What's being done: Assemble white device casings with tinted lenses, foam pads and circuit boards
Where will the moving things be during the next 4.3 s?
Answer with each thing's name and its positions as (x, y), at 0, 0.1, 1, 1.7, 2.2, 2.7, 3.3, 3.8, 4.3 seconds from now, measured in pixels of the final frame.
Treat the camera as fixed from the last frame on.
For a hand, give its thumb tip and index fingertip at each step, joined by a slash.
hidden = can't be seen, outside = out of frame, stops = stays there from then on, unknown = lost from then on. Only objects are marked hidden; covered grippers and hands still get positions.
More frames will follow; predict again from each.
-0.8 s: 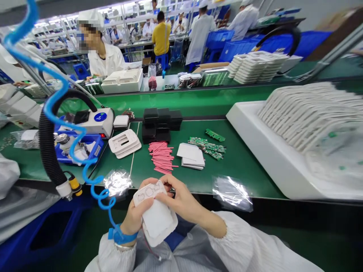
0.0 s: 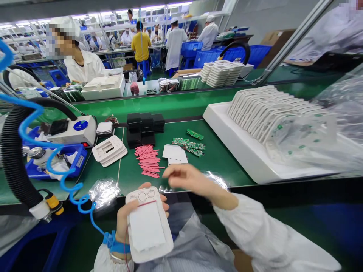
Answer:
white device casing with white backing: (149, 224) (144, 217) (147, 217) (145, 217) (150, 215) (148, 220) (142, 197) (137, 188) (141, 184)
pink rubber strip: (147, 203) (140, 199) (143, 202) (141, 201) hidden hidden hidden hidden hidden
green circuit board: hidden hidden (158, 187) (161, 189) (146, 199) (148, 202) (129, 194) (122, 190) (129, 188)
left hand: (140, 200)/(150, 184) (133, 191)/(147, 180) (136, 191)/(149, 181) (127, 188)/(149, 180) (126, 188)/(146, 178) (140, 204)/(151, 186) (135, 194)/(131, 180) (128, 187)/(124, 180) (134, 190)/(129, 179)
right hand: (169, 177)/(168, 176) (184, 152)/(182, 151) (157, 191)/(153, 185) (159, 193)/(154, 184) (146, 205)/(139, 195) (145, 214)/(142, 200) (157, 193)/(153, 186) (149, 216)/(142, 222) (146, 203)/(145, 211)

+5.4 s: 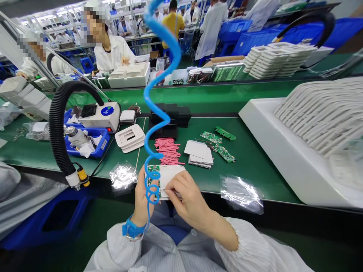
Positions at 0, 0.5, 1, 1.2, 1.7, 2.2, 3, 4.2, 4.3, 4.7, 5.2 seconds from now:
white device casing with white backing: (164, 181) (167, 184) (171, 189) (173, 189) (186, 234) (160, 174) (175, 185) (176, 187) (176, 187) (176, 187) (179, 191)
green circuit board: (153, 180) (156, 181) (159, 183) (158, 184) (167, 208) hidden hidden hidden hidden hidden hidden
left hand: (158, 179)/(147, 164) (160, 180)/(150, 165) (163, 181)/(156, 168) (162, 182)/(157, 169) (167, 197)/(179, 196) (157, 182)/(154, 170) (166, 191)/(165, 182) (169, 195)/(168, 187) (169, 195)/(168, 187) (169, 195)/(168, 188) (171, 198)/(171, 190)
right hand: (169, 188)/(169, 197) (169, 190)/(169, 199) (168, 194)/(167, 203) (168, 195)/(167, 205) (180, 202)/(172, 205) (189, 194)/(191, 200) (178, 183)/(188, 190) (181, 177)/(180, 178) (182, 177)/(181, 178) (181, 177)/(180, 180) (183, 175)/(188, 176)

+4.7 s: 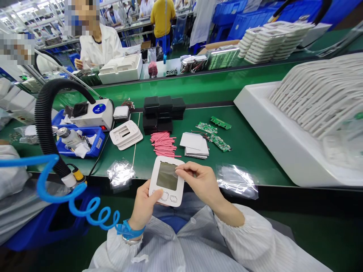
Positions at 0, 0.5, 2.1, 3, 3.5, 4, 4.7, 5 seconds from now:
white device casing with white backing: (167, 181) (170, 186) (189, 80) (136, 85) stops
dark tinted lens: hidden hidden hidden hidden (170, 182) (169, 182) (147, 175) (171, 188)
left hand: (165, 189)/(165, 182) (167, 192)/(167, 184) (150, 164)/(149, 155) (147, 165)/(151, 153) (174, 201)/(167, 174) (168, 197)/(163, 173) (154, 189)/(143, 164) (180, 208)/(165, 169)
right hand: (177, 170)/(175, 174) (178, 168)/(183, 169) (190, 84)/(190, 84) (171, 144)/(161, 141) (160, 184)/(159, 167) (164, 181)/(165, 174) (184, 192)/(178, 186) (172, 204)/(165, 178)

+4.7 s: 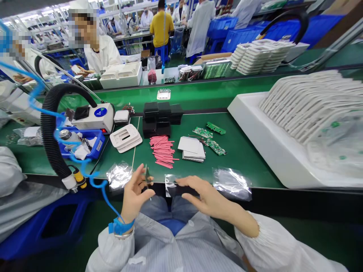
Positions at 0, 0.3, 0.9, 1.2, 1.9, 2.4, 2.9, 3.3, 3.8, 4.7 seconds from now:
dark tinted lens: (147, 176) (170, 188) (168, 196) (169, 194) (178, 183) (185, 188) (190, 176) (188, 177) (179, 166) (163, 173)
white casing frame with window: (125, 137) (125, 137) (125, 137) (125, 137) (125, 137) (124, 136) (160, 177) (163, 180) (155, 171) (160, 172)
left hand: (154, 190)/(143, 166) (179, 209)/(165, 171) (162, 182)/(166, 186) (161, 181)/(166, 172) (111, 173)/(112, 174) (124, 140)/(126, 139) (150, 175)/(157, 182) (150, 178)/(160, 182) (148, 174)/(162, 158) (148, 174)/(165, 162)
right hand: (183, 193)/(176, 187) (171, 204)/(164, 179) (169, 210)/(165, 186) (171, 203)/(164, 182) (183, 179)/(172, 171) (190, 186)/(177, 172) (196, 182)/(175, 168) (193, 180)/(177, 171) (167, 173)/(174, 155) (155, 173)/(165, 164)

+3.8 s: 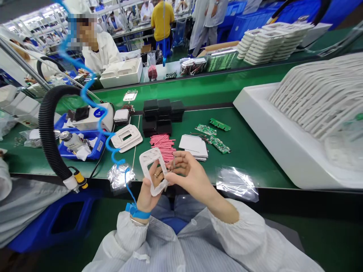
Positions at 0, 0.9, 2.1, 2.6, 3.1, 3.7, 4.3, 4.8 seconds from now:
dark tinted lens: (178, 167) (162, 175) (160, 177) (147, 173) (156, 175) (154, 176) (149, 181) (145, 186)
white casing frame with window: (154, 172) (159, 172) (159, 175) (146, 171) (157, 174) (156, 176) (135, 167) (143, 186)
white square pad with wire: (191, 143) (191, 143) (191, 143) (191, 148) (176, 173) (170, 184) (149, 175) (150, 209)
left hand: (145, 176)/(162, 158) (146, 176)/(164, 162) (146, 183)/(169, 171) (131, 169)/(160, 166) (156, 178)/(165, 167) (161, 187)/(166, 174) (132, 179)/(141, 158) (140, 203)/(157, 184)
right hand: (164, 175)/(173, 156) (153, 175)/(164, 164) (160, 172)/(166, 158) (186, 158)/(190, 142) (179, 182)/(178, 161) (163, 190)/(162, 177) (241, 175)/(249, 177) (163, 229)/(164, 210)

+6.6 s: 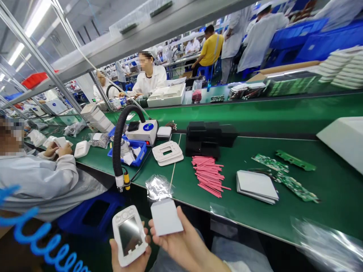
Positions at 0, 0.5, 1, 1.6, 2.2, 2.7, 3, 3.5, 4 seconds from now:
dark tinted lens: (129, 235) (191, 214) (201, 218) (196, 215) (198, 221) (194, 212) (193, 205) hidden hidden
white casing frame with window: (129, 235) (191, 210) (201, 215) (194, 211) (197, 217) (194, 208) (193, 202) (196, 203) (195, 222)
white square pad with wire: (166, 217) (258, 219) (259, 216) (228, 219) (234, 219) (233, 219) (226, 202) (197, 204) (195, 227)
left hand: (117, 239)/(134, 224) (163, 202)/(212, 213) (172, 205)/(226, 222) (175, 212)/(215, 216) (171, 215)/(219, 222) (171, 206)/(217, 215) (171, 192)/(210, 207) (175, 193)/(206, 199) (168, 199)/(209, 206)
right hand: (176, 204)/(152, 215) (294, 222)/(233, 206) (298, 221)/(233, 208) (249, 202)/(218, 218) (249, 197)/(254, 218) (250, 202)/(221, 223) (229, 225)/(225, 191) (209, 215)/(203, 197) (209, 209)/(206, 201)

